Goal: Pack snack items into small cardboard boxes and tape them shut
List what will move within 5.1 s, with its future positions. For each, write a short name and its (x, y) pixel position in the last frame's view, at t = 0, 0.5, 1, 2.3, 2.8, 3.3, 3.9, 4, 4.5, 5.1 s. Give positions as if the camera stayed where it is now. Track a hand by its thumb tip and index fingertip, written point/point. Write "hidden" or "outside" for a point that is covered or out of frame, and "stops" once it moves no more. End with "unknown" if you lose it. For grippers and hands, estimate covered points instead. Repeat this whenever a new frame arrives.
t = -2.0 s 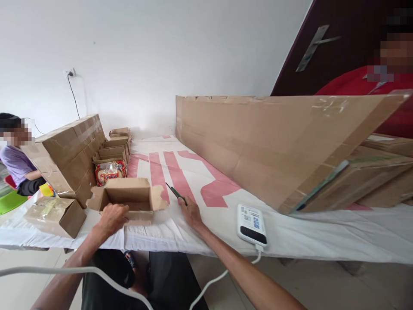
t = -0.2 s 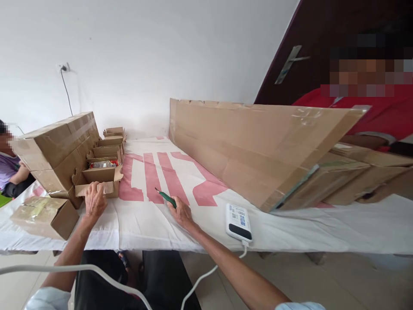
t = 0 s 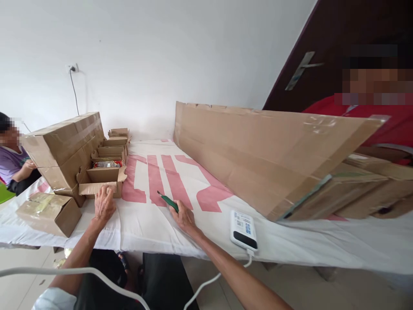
green utility knife: (168, 201) (168, 205) (168, 206) (168, 205) (169, 205) (170, 202) (152, 195) (152, 195) (152, 196) (154, 190)
small taped cardboard box: (49, 214) (49, 214) (49, 214) (109, 224) (125, 222) (123, 222) (123, 222) (122, 222) (123, 222) (127, 213)
left hand: (111, 200)/(116, 189) (119, 210)/(125, 202) (125, 229)/(128, 222) (96, 210)/(93, 204) (102, 212)/(100, 209) (101, 211)/(102, 208) (101, 212)/(105, 212) (102, 213)/(105, 213) (103, 214)/(107, 211) (113, 209)/(115, 204)
right hand: (172, 206)/(172, 206) (171, 209)/(172, 207) (171, 211)/(172, 209) (171, 210)/(172, 208) (172, 210)/(172, 208) (168, 206)/(170, 209) (153, 204)/(153, 208) (153, 203)/(153, 208) (154, 204)/(154, 208) (156, 196)/(157, 200)

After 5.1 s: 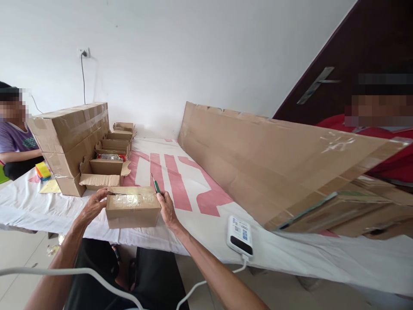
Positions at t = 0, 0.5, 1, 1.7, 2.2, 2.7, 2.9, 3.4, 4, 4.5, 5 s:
green utility knife: (157, 187) (159, 192) (149, 203) (115, 202) (137, 194) (176, 185) (186, 178) (176, 198) (190, 201) stops
small taped cardboard box: (132, 207) (134, 208) (135, 210) (135, 211) (134, 210) (136, 208) (136, 208) (138, 205) (140, 213) stops
left hand: (115, 201)/(116, 196) (113, 204)/(114, 198) (114, 213)/(116, 201) (114, 214)/(117, 201) (113, 211)/(115, 199) (113, 210)/(116, 198) (114, 210)/(117, 196) (118, 219)/(113, 186) (118, 230)/(117, 188) (117, 222)/(120, 188) (117, 219)/(121, 188)
right hand: (158, 193)/(158, 197) (162, 197)/(159, 203) (153, 201)/(147, 200) (135, 196)/(131, 201) (134, 192)/(141, 196) (175, 184)/(177, 186) (183, 181)/(178, 181) (174, 204)/(172, 200) (154, 208)/(157, 186) (153, 225)/(151, 188) (152, 222)/(151, 188)

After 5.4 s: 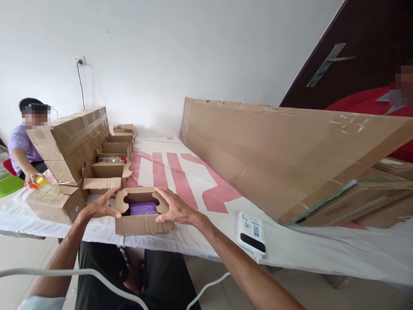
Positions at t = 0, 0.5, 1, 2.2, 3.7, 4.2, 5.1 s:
small taped cardboard box: (143, 212) (143, 210) (144, 209) (142, 206) (139, 218) (138, 217) (147, 220)
purple tissue pack: (143, 209) (143, 209) (143, 209) (143, 209) (136, 216) (136, 215) (144, 199)
left hand: (120, 213)/(122, 189) (118, 185)/(114, 184) (113, 185)/(111, 187) (112, 200)/(116, 200) (133, 239)/(126, 232) (132, 236)/(126, 233) (118, 197)/(118, 189)
right hand: (156, 223)/(152, 188) (155, 224)/(152, 188) (155, 223)/(153, 188) (173, 199)/(166, 189) (144, 212)/(151, 209) (143, 210)/(150, 202) (156, 190)/(158, 181)

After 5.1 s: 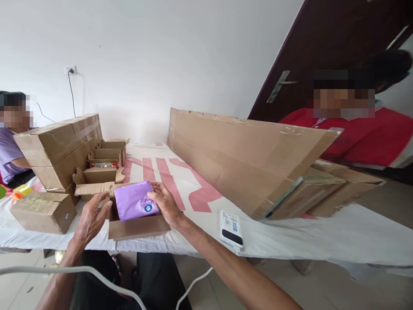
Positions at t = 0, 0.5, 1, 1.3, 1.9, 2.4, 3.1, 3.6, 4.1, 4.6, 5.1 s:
purple tissue pack: (136, 201) (132, 202) (126, 186) (132, 199) (133, 187) stops
left hand: (111, 201)/(111, 194) (127, 196)/(128, 187) (120, 185)/(120, 179) (123, 191)/(119, 177) (125, 188)/(127, 182) (127, 194)/(128, 183) (127, 194)/(127, 185) (127, 195)/(126, 186) (128, 193)/(127, 185) (128, 193)/(126, 186) (129, 194)/(127, 180)
right hand: (148, 193)/(149, 185) (142, 191)/(143, 184) (138, 192)/(138, 179) (138, 197)/(132, 184) (140, 186)/(138, 180) stops

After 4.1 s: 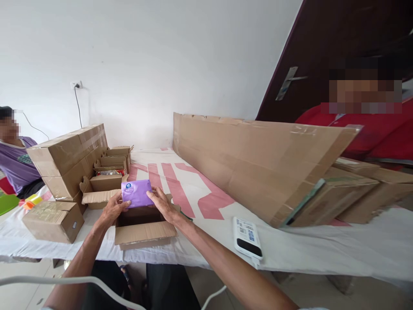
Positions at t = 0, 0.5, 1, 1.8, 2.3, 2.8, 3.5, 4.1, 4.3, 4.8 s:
green utility knife: (187, 217) (187, 217) (187, 217) (187, 217) (187, 217) (187, 217) (187, 217) (187, 217) (187, 217) (173, 207)
small taped cardboard box: (144, 224) (144, 224) (144, 224) (144, 224) (144, 224) (143, 223) (154, 213) (147, 185) (145, 179) (144, 182)
purple tissue pack: (137, 194) (137, 194) (138, 192) (138, 190) (113, 173) (98, 179) (79, 188) (83, 197) (92, 206) (103, 223)
left hand: (133, 201)/(133, 193) (134, 201)/(132, 193) (134, 202)/(133, 188) (135, 199)/(133, 184) (113, 182)/(107, 173) unknown
right hand: (146, 192)/(146, 189) (145, 192)/(146, 189) (147, 192)/(147, 188) (147, 192)/(148, 188) (146, 200)/(145, 182) (164, 208)/(162, 206) (174, 197)/(181, 196) unknown

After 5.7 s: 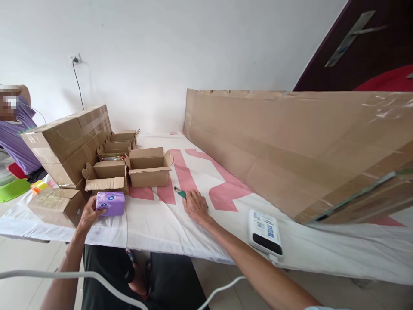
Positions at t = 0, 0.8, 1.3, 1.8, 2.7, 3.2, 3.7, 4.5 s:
small open cardboard box: (106, 177) (106, 177) (106, 177) (106, 177) (114, 158) (117, 155) stops
purple tissue pack: (110, 203) (109, 198) (107, 199) (108, 198) (115, 178) (117, 172) stops
red and clear snack packet: (113, 158) (113, 158) (113, 158) (113, 158) (122, 148) (125, 144) stops
left hand: (107, 209)/(102, 198) (108, 201)/(99, 192) (111, 208)/(103, 206) (112, 200)/(106, 201) (118, 180)/(114, 180) (121, 173)/(116, 174) (119, 176)/(118, 174) (147, 173)/(150, 170)

